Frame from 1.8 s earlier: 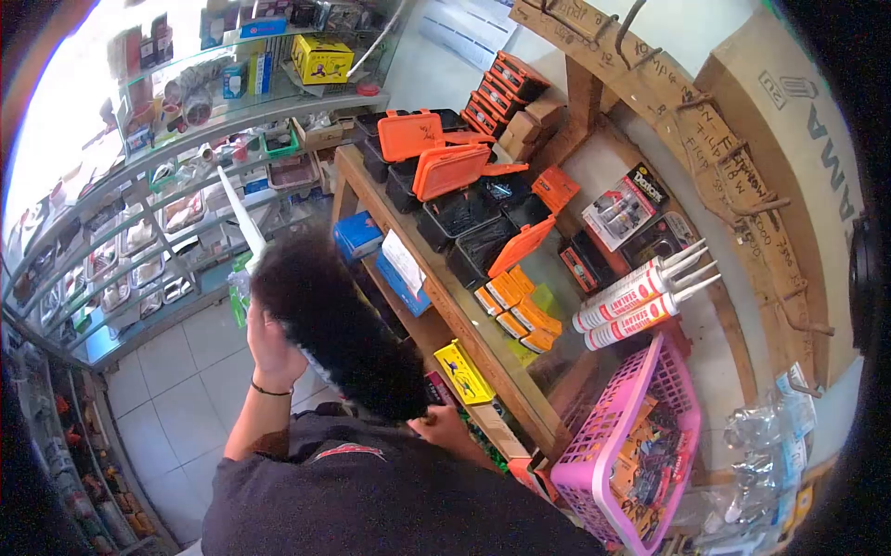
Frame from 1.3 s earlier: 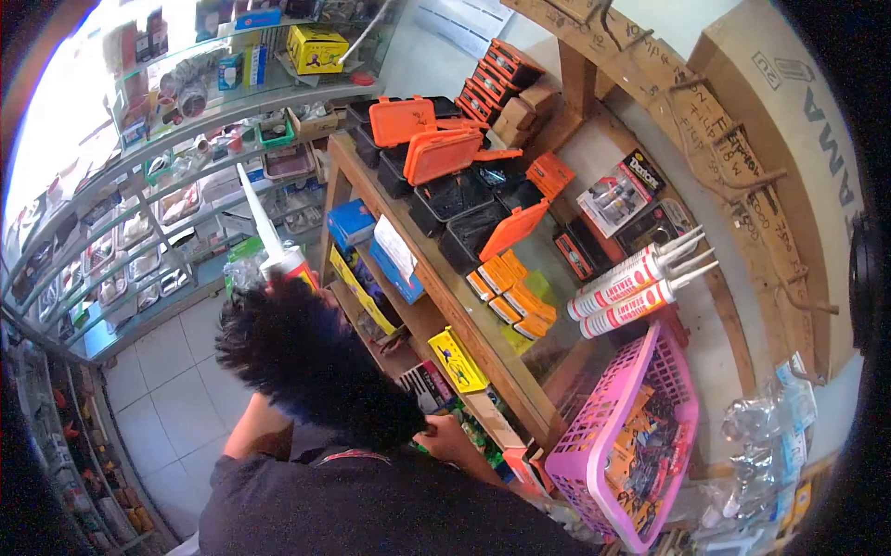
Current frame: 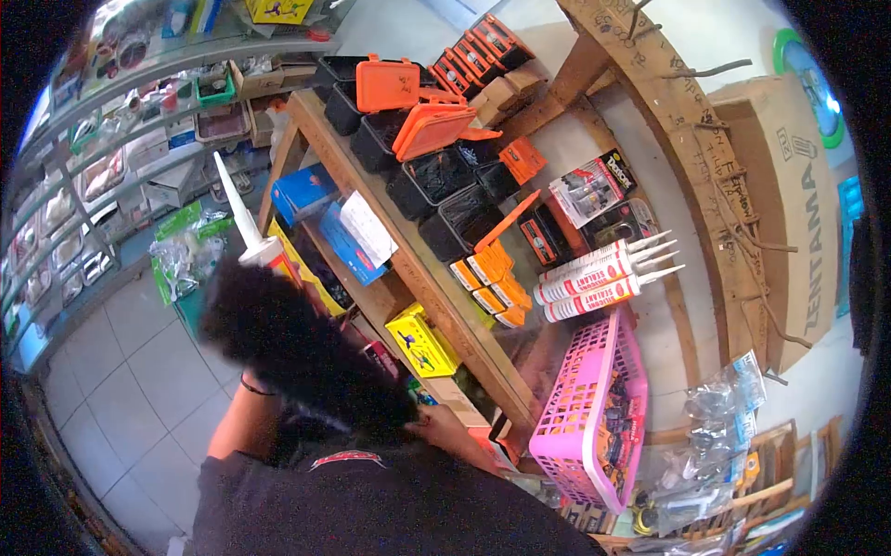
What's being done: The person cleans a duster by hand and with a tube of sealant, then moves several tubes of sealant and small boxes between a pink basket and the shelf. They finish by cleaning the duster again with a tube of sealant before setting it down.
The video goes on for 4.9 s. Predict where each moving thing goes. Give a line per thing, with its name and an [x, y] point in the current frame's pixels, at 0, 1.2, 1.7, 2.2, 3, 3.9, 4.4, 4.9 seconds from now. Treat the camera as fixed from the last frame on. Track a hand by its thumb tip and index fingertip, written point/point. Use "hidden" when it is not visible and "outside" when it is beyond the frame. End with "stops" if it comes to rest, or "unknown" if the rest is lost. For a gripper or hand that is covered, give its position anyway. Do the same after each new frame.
white and red sealant tube: [269, 261] [273, 285] [259, 303] [261, 257] [288, 279] [293, 257] [316, 262] [333, 246]
black feather duster: [306, 354] [321, 341] [329, 312] [303, 350] [368, 313] [385, 299] [407, 303] [329, 344]
left hand: [270, 289]/[301, 264] [261, 292]/[295, 283] [231, 280]/[282, 264] [249, 274]/[287, 258] [262, 262]/[311, 248] [259, 242]/[304, 237] [283, 248]/[327, 248] [350, 273]/[359, 265]
right hand: [400, 430]/[424, 426] [395, 427]/[413, 425] [382, 416]/[402, 418] [383, 421]/[407, 424] [392, 425]/[402, 429] [389, 415]/[405, 428] [403, 426]/[407, 431] [396, 429]/[419, 435]

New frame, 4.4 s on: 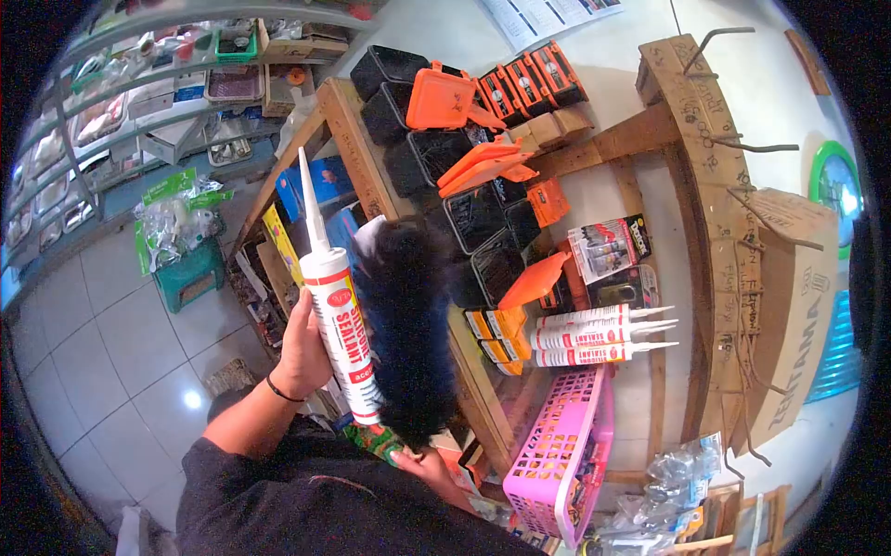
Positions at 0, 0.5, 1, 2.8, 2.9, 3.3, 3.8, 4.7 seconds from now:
white and red sealant tube: [337, 303] [354, 281] [331, 295] [353, 288] [350, 306] [343, 309] [338, 305] [346, 308]
black feather duster: [409, 334] [322, 363] [386, 322] [330, 359] [413, 329] [416, 321] [401, 324] [367, 352]
left hand: [299, 281]/[349, 287] [371, 318]/[377, 304] [310, 280]/[363, 281] [328, 292]/[377, 301] [313, 275]/[373, 287] [301, 282]/[360, 298] [296, 278]/[358, 288] [319, 297]/[374, 298]
right hand: [391, 457]/[393, 460] [382, 458]/[403, 464] [380, 455]/[389, 457] [381, 461]/[395, 466] [387, 458]/[397, 467] [391, 459]/[394, 462] [381, 456]/[393, 469] [384, 475]/[397, 485]

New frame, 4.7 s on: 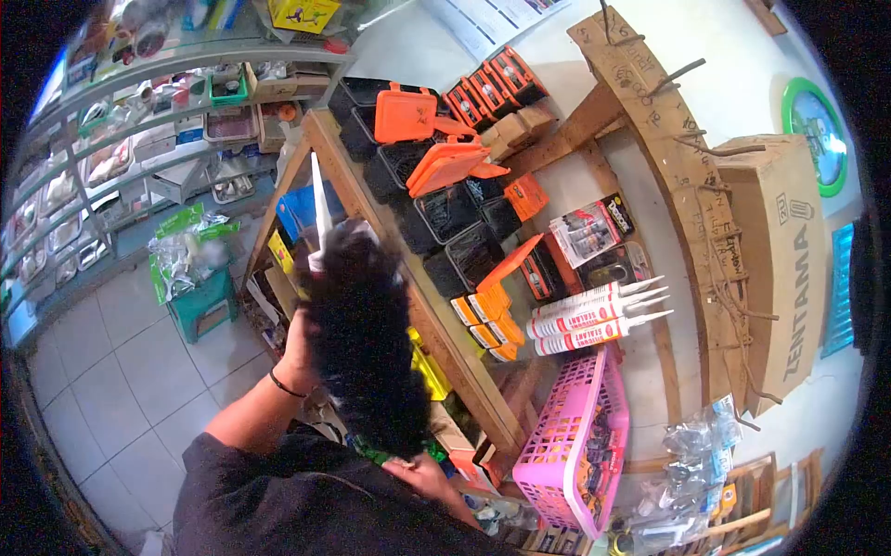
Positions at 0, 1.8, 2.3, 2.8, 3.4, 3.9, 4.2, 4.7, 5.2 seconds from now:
white and red sealant tube: [331, 292] [331, 281] [333, 294] [332, 308] [360, 357] [379, 346] [398, 323] [385, 299] [386, 286]
black feather duster: [365, 347] [345, 345] [387, 330] [385, 330] [381, 353] [397, 355] [365, 364] [413, 331] [346, 336]
left hand: [308, 283]/[355, 283] [347, 315]/[362, 289] [320, 278]/[371, 274] [318, 285]/[368, 282] [351, 333]/[405, 320] [387, 339]/[409, 324] [425, 347]/[431, 317] [363, 270]/[397, 289] [400, 328]/[401, 314]
right hand: [387, 464]/[402, 475] [384, 459]/[401, 466] [393, 453]/[401, 459] [391, 454]/[401, 460] [393, 468]/[404, 480] [396, 472]/[409, 483] [384, 471]/[397, 482] [372, 442]/[380, 455] [375, 443]/[389, 457]

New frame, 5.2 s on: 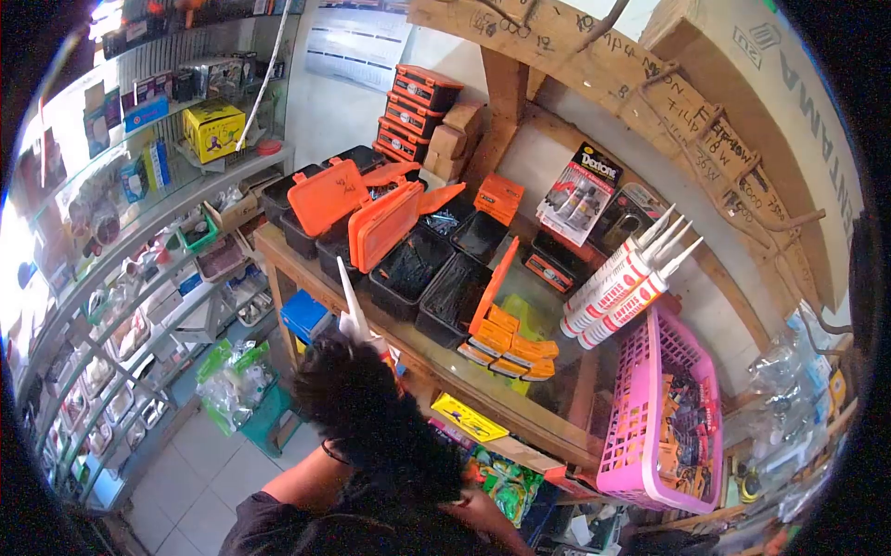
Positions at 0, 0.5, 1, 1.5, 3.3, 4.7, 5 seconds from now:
white and red sealant tube: [376, 368] [375, 379] [360, 385] [338, 399] [341, 399] [350, 379] [352, 389]
black feather duster: [379, 417] [434, 392] [393, 410] [403, 405] [381, 421] [355, 430] [383, 424]
left hand: [402, 405]/[406, 386] [347, 367]/[394, 354] [343, 389]/[387, 369] [325, 389]/[367, 374] [333, 397]/[364, 386] [371, 399]/[388, 396] [340, 401]/[378, 377]
right hand: [439, 506]/[461, 512] [440, 501]/[457, 511] [439, 507]/[456, 515] [429, 512]/[450, 516] [433, 520]/[448, 526] stops

